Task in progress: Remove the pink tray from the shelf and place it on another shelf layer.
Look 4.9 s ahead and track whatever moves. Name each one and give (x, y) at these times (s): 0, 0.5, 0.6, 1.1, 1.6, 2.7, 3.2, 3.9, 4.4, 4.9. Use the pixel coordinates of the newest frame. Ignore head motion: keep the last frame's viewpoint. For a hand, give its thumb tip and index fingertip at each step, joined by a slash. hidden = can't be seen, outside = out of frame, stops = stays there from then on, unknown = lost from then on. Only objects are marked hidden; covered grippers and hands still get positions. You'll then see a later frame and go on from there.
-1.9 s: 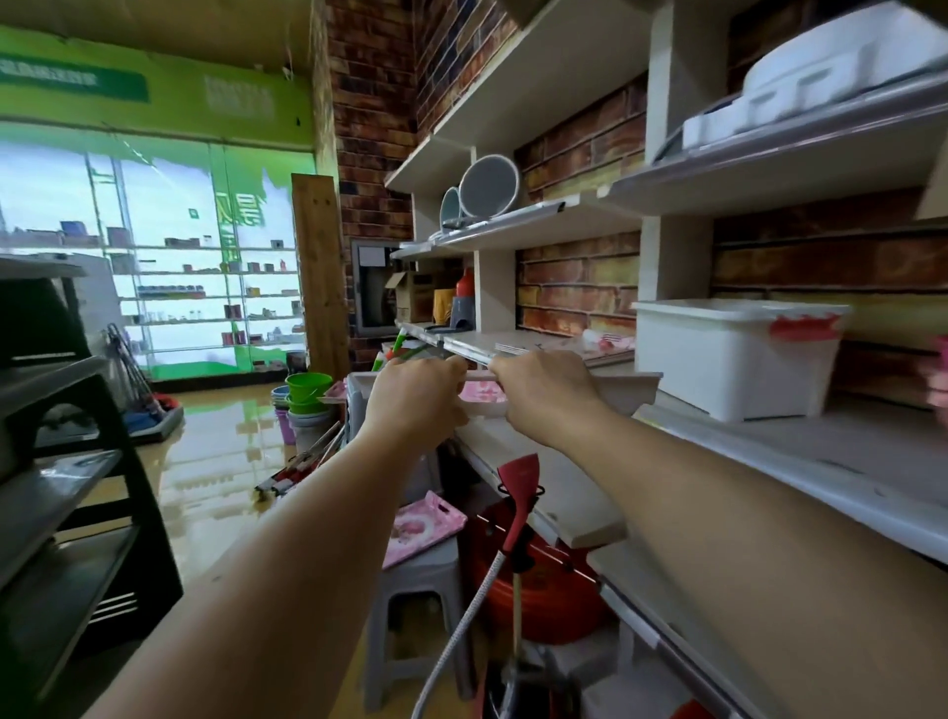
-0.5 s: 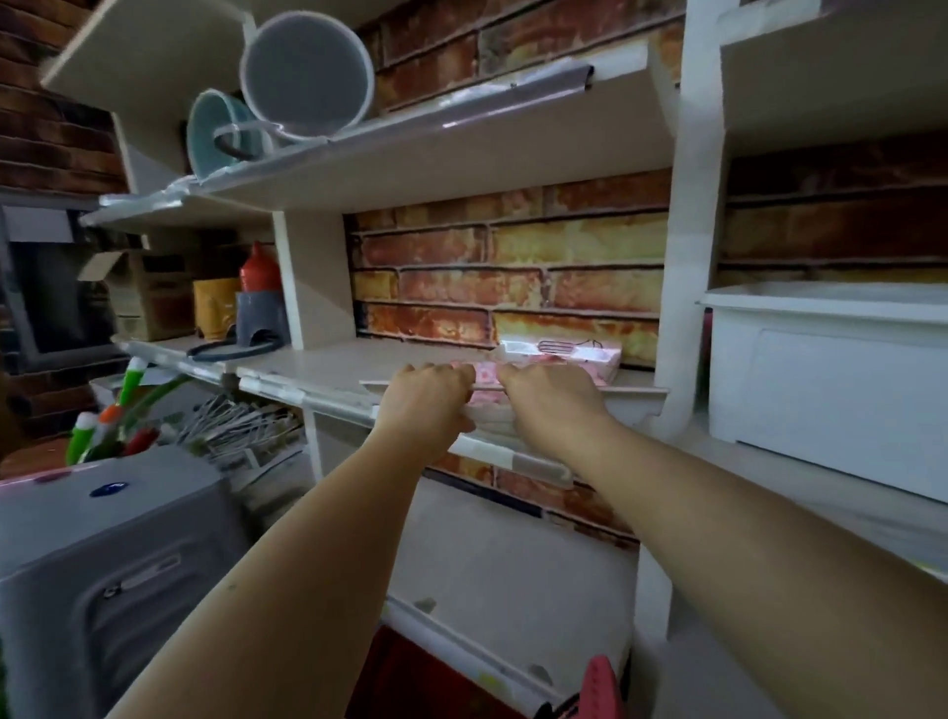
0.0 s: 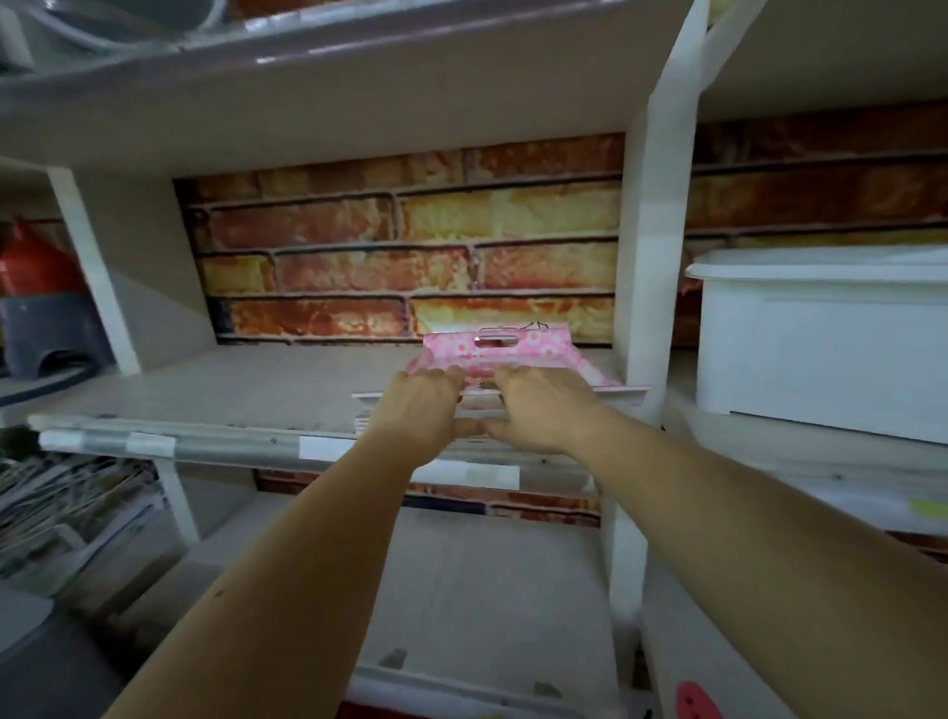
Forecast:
pink rose-patterned tray: (496, 377) (481, 365) (479, 360) (476, 374) (474, 366) hidden hidden hidden hidden hidden
left hand: (490, 413)/(456, 380) (471, 376)/(454, 369) (471, 379)/(459, 372) (466, 415)/(457, 415) (463, 369)/(455, 364) outside unknown
right hand: (472, 415)/(492, 376) (485, 379)/(497, 375) (494, 376)/(508, 378) (466, 433)/(494, 415) (475, 379)/(492, 374) outside unknown

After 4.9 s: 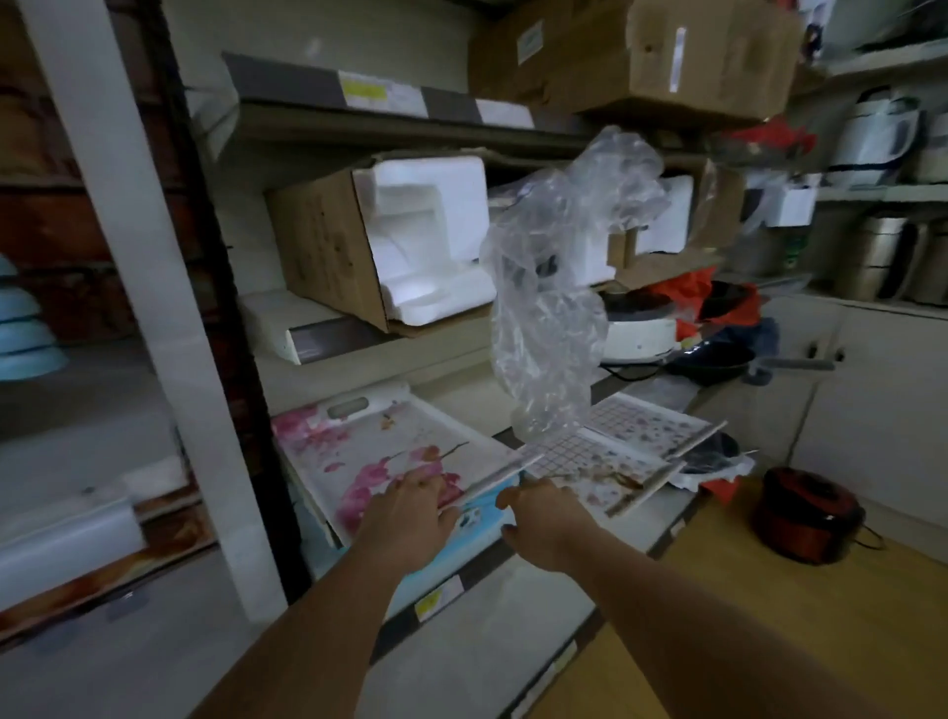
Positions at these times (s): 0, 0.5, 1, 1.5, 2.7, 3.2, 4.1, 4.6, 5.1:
white tray with pink blossoms: (393, 457) (393, 457) (399, 463) (395, 458) (456, 431) (464, 460) hidden hidden hidden
left hand: (457, 496)/(445, 464) (440, 507)/(424, 489) (449, 515)/(427, 504) (397, 506)/(399, 485) (427, 474)/(426, 446) (461, 607)/(436, 538) unknown
right hand: (504, 516)/(500, 493) (473, 505)/(455, 487) (489, 484)/(473, 474) (491, 473)/(474, 471) (566, 420)/(537, 401) (647, 466)/(633, 428) unknown

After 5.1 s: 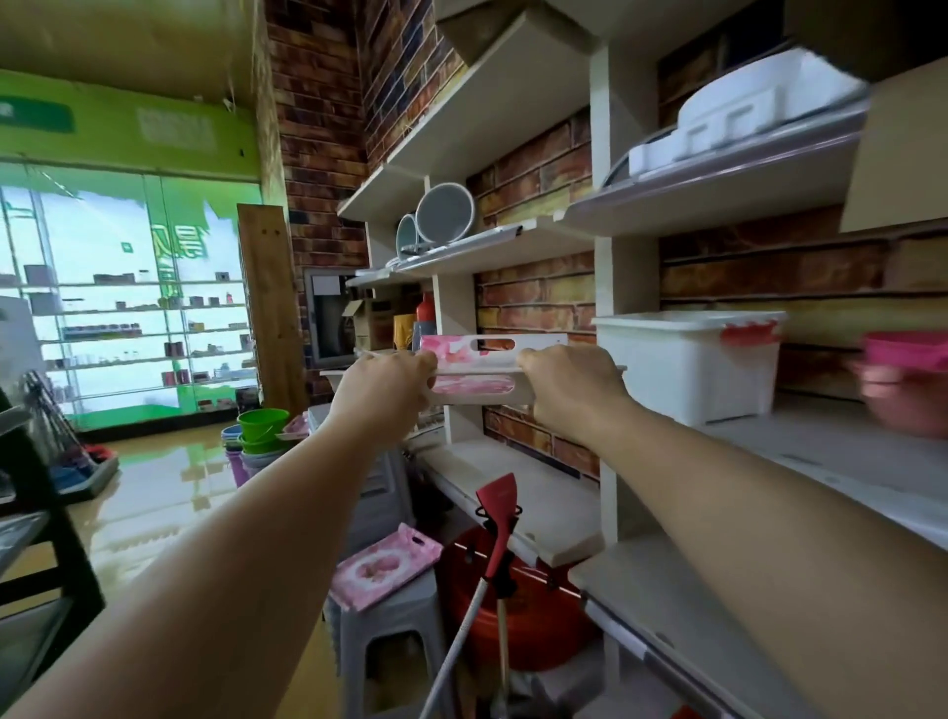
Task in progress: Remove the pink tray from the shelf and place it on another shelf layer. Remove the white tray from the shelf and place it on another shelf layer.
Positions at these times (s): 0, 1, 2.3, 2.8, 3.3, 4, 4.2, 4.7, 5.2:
white tray with pink blossoms: (477, 371) (451, 342) (483, 347) (480, 349) (480, 349) hidden hidden hidden hidden
left hand: (421, 383)/(427, 364) (436, 347)/(442, 339) (491, 362)/(493, 368) (495, 350)/(498, 359) (500, 338)/(508, 344) (557, 387)/(571, 400) (590, 445)/(606, 465) outside unknown
right hand: (539, 382)/(518, 359) (485, 351)/(479, 342) (485, 361)/(510, 365) (494, 352)/(509, 361) (501, 343)/(513, 352) (562, 402)/(582, 422) (600, 474)/(613, 514) outside unknown

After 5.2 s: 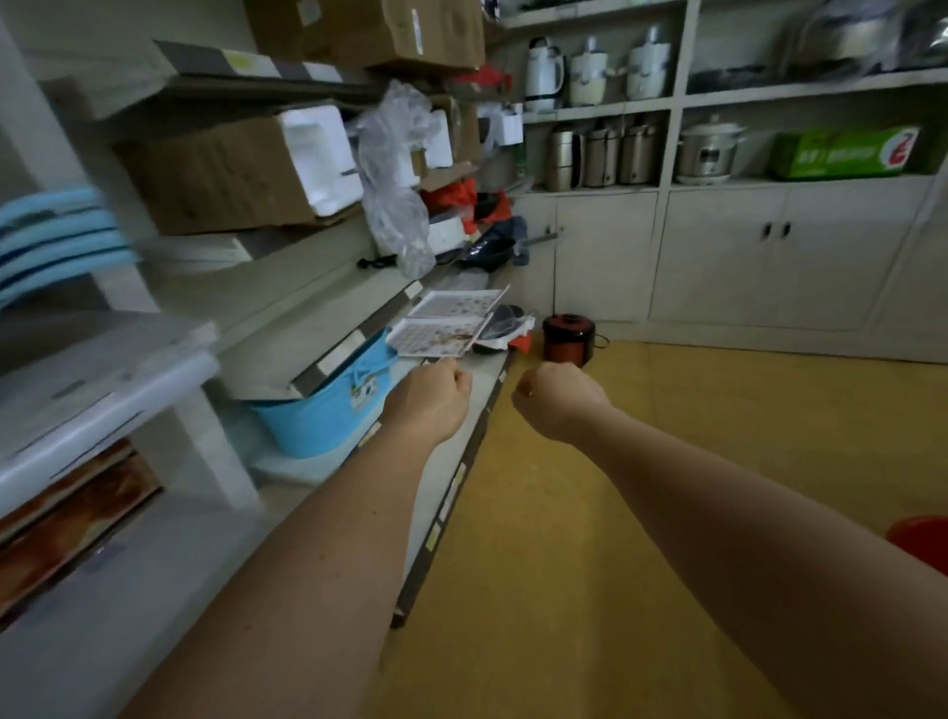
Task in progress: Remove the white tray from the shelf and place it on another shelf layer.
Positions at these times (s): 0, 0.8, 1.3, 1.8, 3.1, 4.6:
stained white plaid floral tray: (434, 336) (434, 336) (434, 336) (434, 336) (433, 332) (464, 289)
left hand: (461, 364)/(456, 388) (507, 274)/(503, 288) (489, 271)/(486, 282) (477, 292)/(472, 303) (468, 329)/(460, 332) (490, 269)/(483, 272)
right hand: (526, 389)/(531, 407) (544, 276)/(548, 283) (512, 267)/(518, 266) (488, 292)/(490, 300) (479, 316)/(474, 321) (501, 257)/(495, 262)

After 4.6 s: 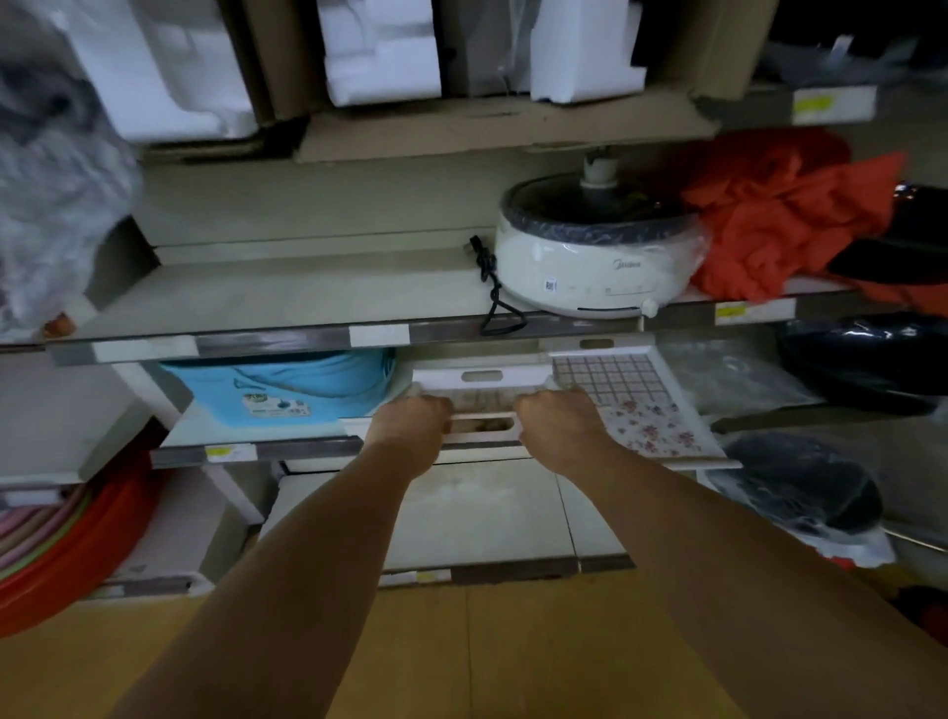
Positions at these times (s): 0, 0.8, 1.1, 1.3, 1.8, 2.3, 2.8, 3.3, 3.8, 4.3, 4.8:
stained white plaid floral tray: (477, 400) (276, 441) outside outside hidden hidden hidden hidden hidden outside outside
left hand: (438, 419)/(445, 409) (162, 528)/(178, 502) outside unknown
right hand: (530, 417)/(523, 412) (339, 455)/(330, 433) outside outside unknown

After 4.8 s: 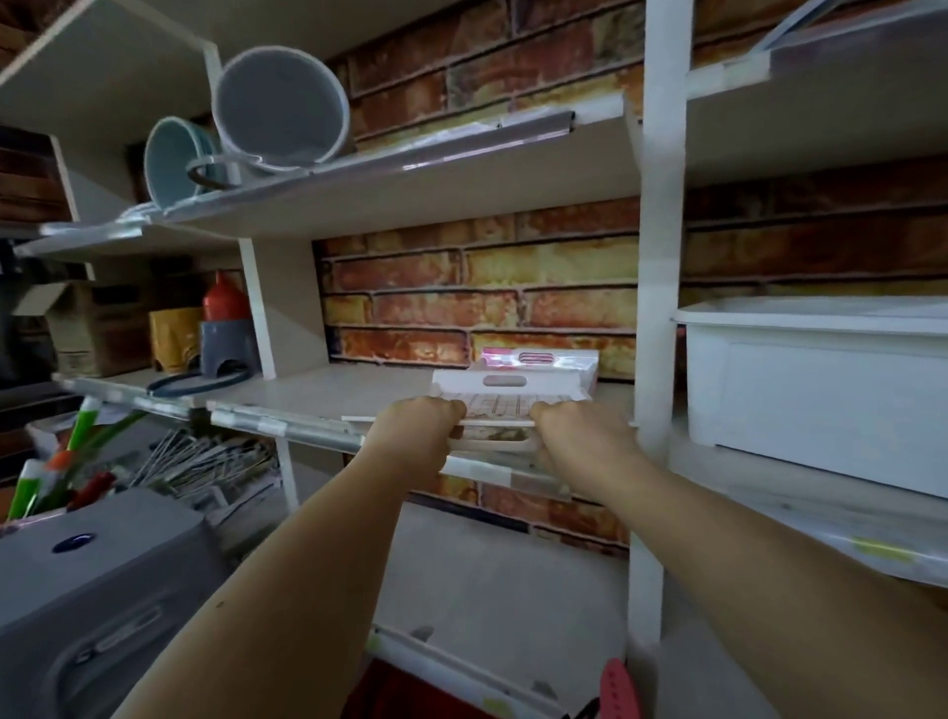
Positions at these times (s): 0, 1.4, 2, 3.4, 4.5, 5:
stained white plaid floral tray: (501, 408) (481, 382) (477, 381) hidden hidden hidden
left hand: (443, 428)/(455, 424) (483, 405)/(471, 421) (475, 368)/(473, 376) outside unknown
right hand: (549, 434)/(535, 417) (470, 414)/(506, 414) (477, 382)/(499, 410) outside unknown

